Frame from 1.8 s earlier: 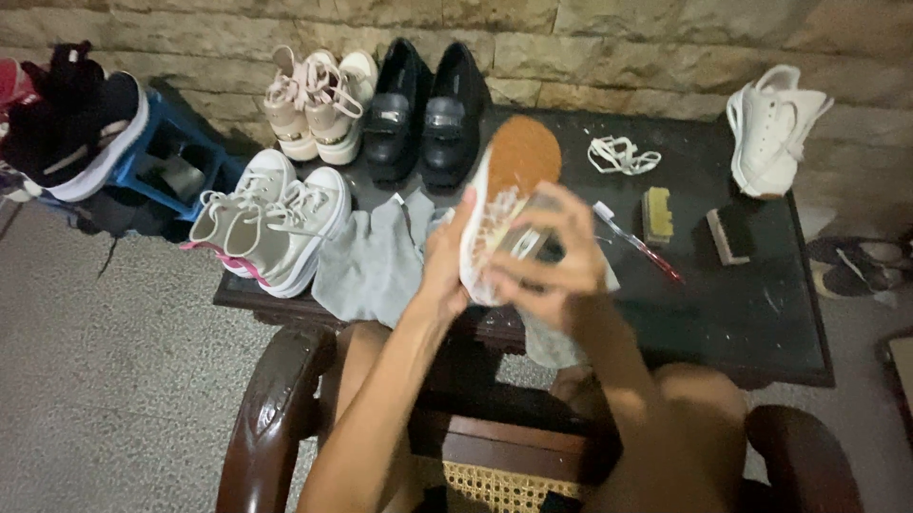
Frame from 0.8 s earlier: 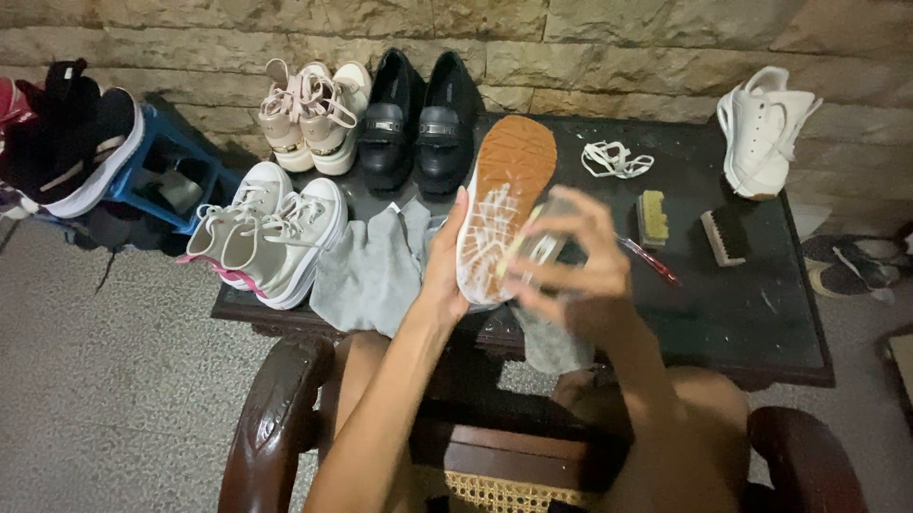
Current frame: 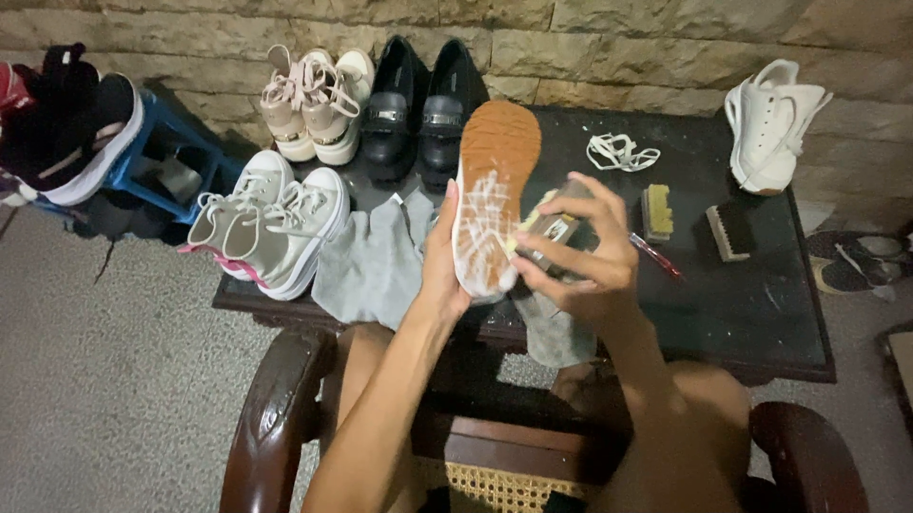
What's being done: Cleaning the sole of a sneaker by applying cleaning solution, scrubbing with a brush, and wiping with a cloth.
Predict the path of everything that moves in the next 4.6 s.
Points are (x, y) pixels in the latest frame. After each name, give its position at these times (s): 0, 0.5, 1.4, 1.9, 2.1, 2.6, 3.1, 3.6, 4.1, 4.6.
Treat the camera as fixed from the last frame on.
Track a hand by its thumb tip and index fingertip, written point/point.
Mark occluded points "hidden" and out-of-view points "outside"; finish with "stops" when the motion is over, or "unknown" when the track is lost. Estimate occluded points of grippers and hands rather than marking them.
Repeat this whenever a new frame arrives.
white sneaker with brown sole: (492, 198) (495, 199) (503, 206) (509, 205) (507, 206) (517, 210) (526, 217) (525, 220) (515, 210) (514, 203)
yellow-bristled scrub brush with label: (548, 228) (530, 252) (549, 228) (571, 222) (559, 222) (569, 232) (577, 240) (572, 240) (542, 250) (528, 252)
left hand: (457, 185)/(489, 187) (463, 185)/(486, 202) (466, 192)/(486, 212) (470, 186)/(490, 212) (472, 198)/(489, 221) (483, 201)/(491, 232) (497, 204)/(500, 241) (498, 204)/(499, 242) (476, 204)/(487, 231) (476, 202)/(489, 224)
right hand: (511, 271)/(512, 255) (494, 292)/(494, 279) (507, 250)/(505, 242) (527, 243)/(526, 230) (512, 258)/(511, 247) (521, 249)/(522, 230) (537, 253)/(536, 230) (537, 254)/(527, 210) (504, 268)/(508, 239) (513, 266)/(523, 240)

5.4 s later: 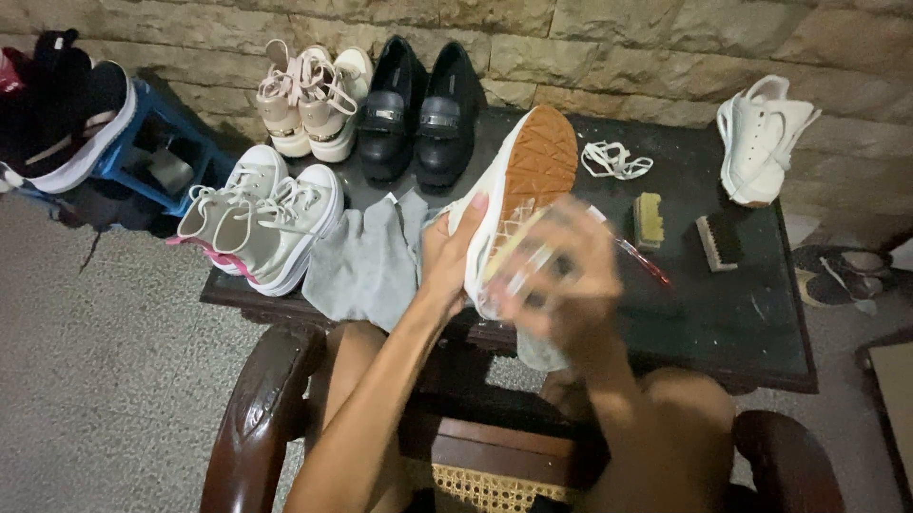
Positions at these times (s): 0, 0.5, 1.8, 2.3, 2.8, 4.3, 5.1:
white sneaker with brown sole: (516, 208) (524, 216) (509, 215) (504, 207) (489, 204) (497, 200) (478, 187)
yellow-bristled scrub brush with label: (534, 256) (574, 212) (552, 218) (550, 234) (530, 255) (505, 263) (531, 252)
left hand: (487, 199)/(489, 228) (500, 204)/(496, 237) (481, 196)/(489, 223) (474, 188)/(491, 205) (460, 182)/(484, 195) (467, 189)/(474, 212) (444, 177)/(461, 194)
right hand: (498, 268)/(508, 251) (536, 223)/(550, 201) (513, 241)/(521, 220) (515, 266)/(520, 249) (499, 289)/(506, 266) (477, 292)/(480, 284) (491, 288)/(497, 274)

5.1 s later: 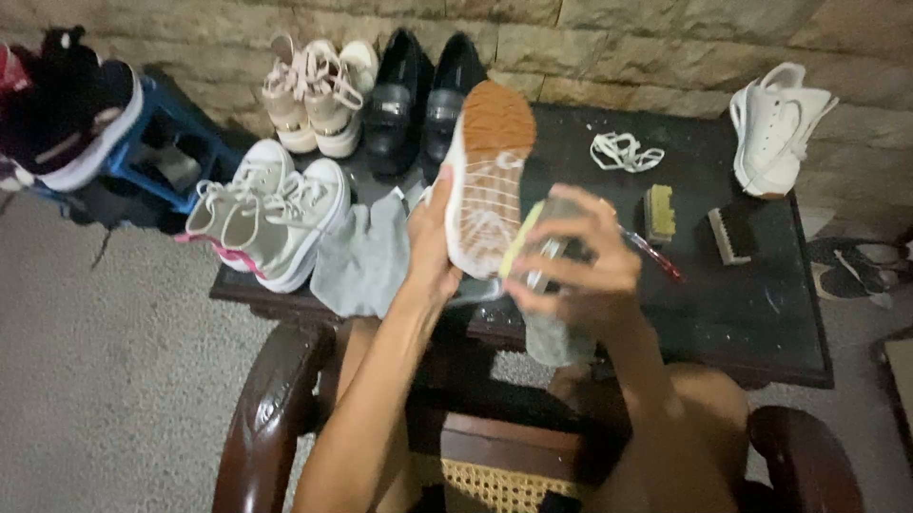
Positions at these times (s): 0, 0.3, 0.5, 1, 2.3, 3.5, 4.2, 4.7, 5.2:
white sneaker with brown sole: (488, 180) (505, 186) (493, 187) (491, 193) (506, 193) (494, 194) (483, 189) (500, 187) (500, 180)
yellow-bristled scrub brush with label: (544, 245) (544, 248) (529, 243) (524, 263) (535, 235) (526, 236) (517, 237) (544, 215) (524, 227)
left hand: (454, 170)/(470, 187) (471, 169)/(487, 187) (458, 175)/(476, 193) (455, 175)/(482, 187) (475, 178)/(489, 200) (461, 174)/(480, 196) (450, 175)/(469, 195) (463, 175)/(479, 194) (463, 169)/(475, 196)
right hand: (503, 282)/(509, 268) (503, 284)/(509, 272) (493, 286)/(497, 274) (494, 292)/(499, 282) (499, 278)/(503, 264) (496, 268)/(511, 213) (486, 268)/(522, 208) (506, 254)/(521, 208) (488, 278)/(499, 231)

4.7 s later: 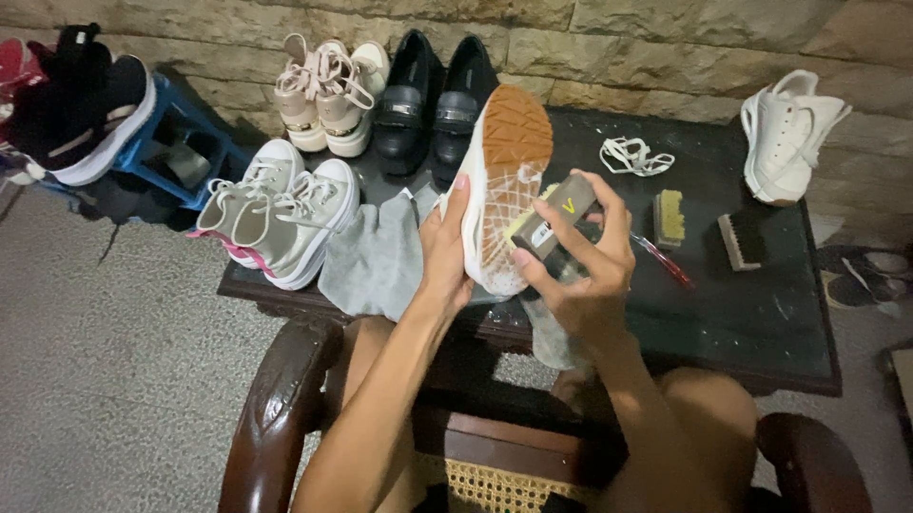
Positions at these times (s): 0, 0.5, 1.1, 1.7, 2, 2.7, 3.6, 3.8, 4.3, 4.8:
white sneaker with brown sole: (505, 188) (506, 181) (507, 188) (414, 159) (422, 157) (410, 154) (416, 159) stops
yellow-bristled scrub brush with label: (551, 217) (530, 229) (536, 236) (502, 243) (484, 259) (505, 234) (527, 245) (512, 250) stops
left hand: (468, 175)/(484, 195) (468, 170)/(480, 197) (470, 174)/(483, 193) (376, 156)/(411, 152) (380, 159)/(416, 150) (374, 166)/(405, 154) (383, 177)/(409, 165) (386, 179)/(410, 166) (390, 177)/(415, 164) (390, 177)/(418, 165)
right hand: (511, 256)/(527, 209) (493, 279)/(505, 232) (501, 293)/(512, 239) (489, 279)/(495, 229) (475, 290)/(474, 245) (491, 265)/(501, 195) (512, 275)/(519, 212) (500, 275)/(511, 215) (496, 285)/(502, 215) (503, 283)/(509, 213)

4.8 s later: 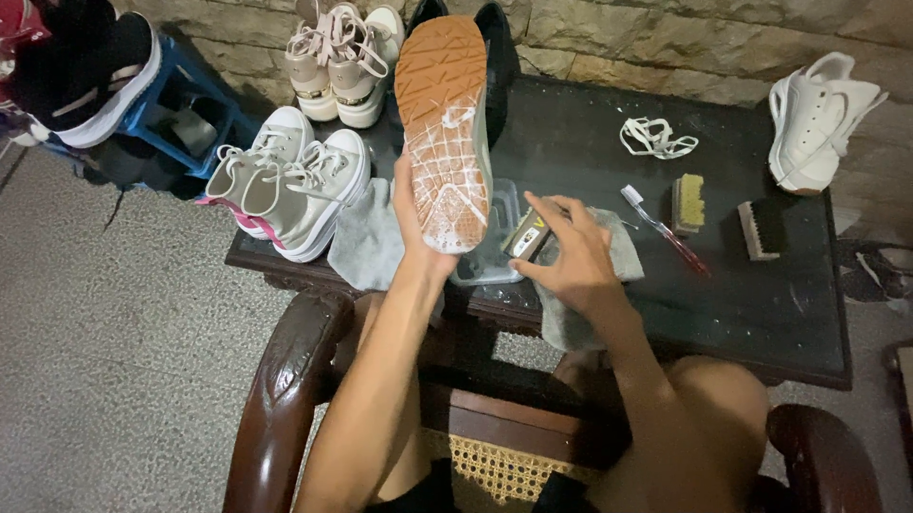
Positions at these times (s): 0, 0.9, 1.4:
white sneaker with brown sole: (444, 134) (463, 139) (539, 179)
yellow-bristled scrub brush with label: (529, 234) (571, 203) (577, 210)
left hand: (409, 151)/(438, 140) (418, 141)/(456, 133) (502, 165)/(514, 187)
right hand: (519, 265)/(530, 194) (554, 236)/(585, 167) (529, 255)/(553, 200)

